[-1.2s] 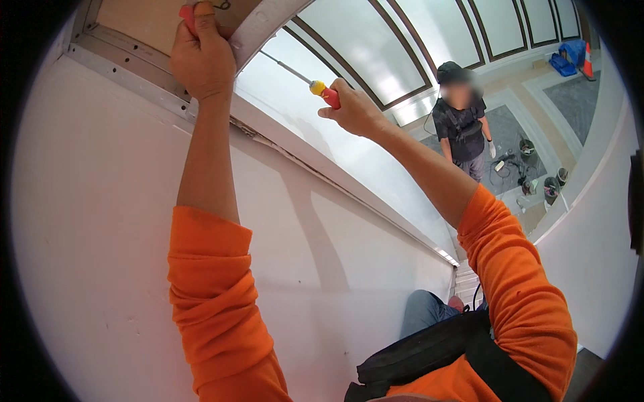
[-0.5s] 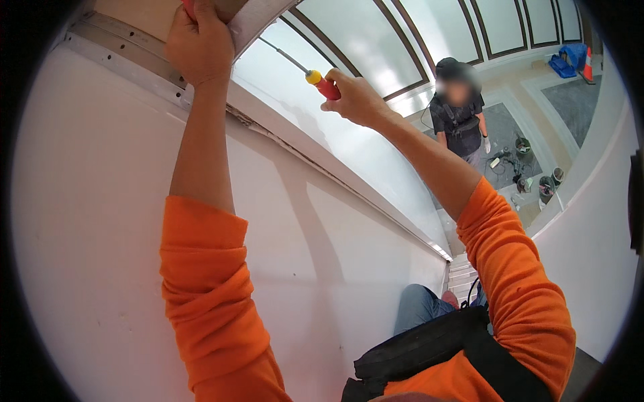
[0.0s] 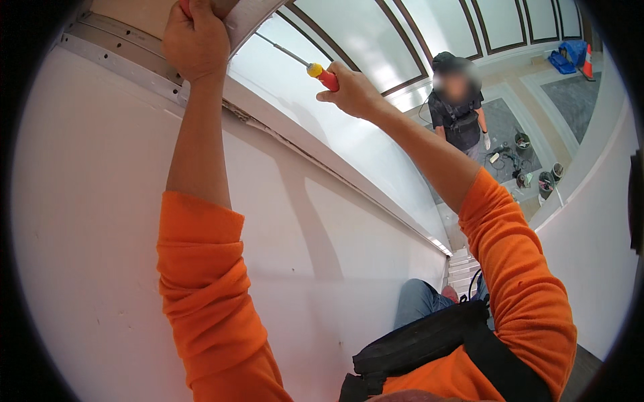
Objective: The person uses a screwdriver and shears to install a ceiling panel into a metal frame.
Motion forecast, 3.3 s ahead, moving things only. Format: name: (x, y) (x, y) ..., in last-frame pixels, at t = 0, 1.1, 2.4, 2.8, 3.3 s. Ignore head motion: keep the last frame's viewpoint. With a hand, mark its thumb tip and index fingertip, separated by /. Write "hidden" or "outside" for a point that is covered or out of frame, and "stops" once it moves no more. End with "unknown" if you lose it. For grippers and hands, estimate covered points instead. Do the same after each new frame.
red and yellow screwdriver: (312, 68) (313, 70) (318, 69) (340, 50) (324, 30)
left hand: outside/(209, 2) outside outside stops
right hand: (320, 98)/(326, 81) (326, 106)/(329, 89) (321, 102)/(326, 79) (312, 68)/(317, 77) (287, 33)/(285, 39)

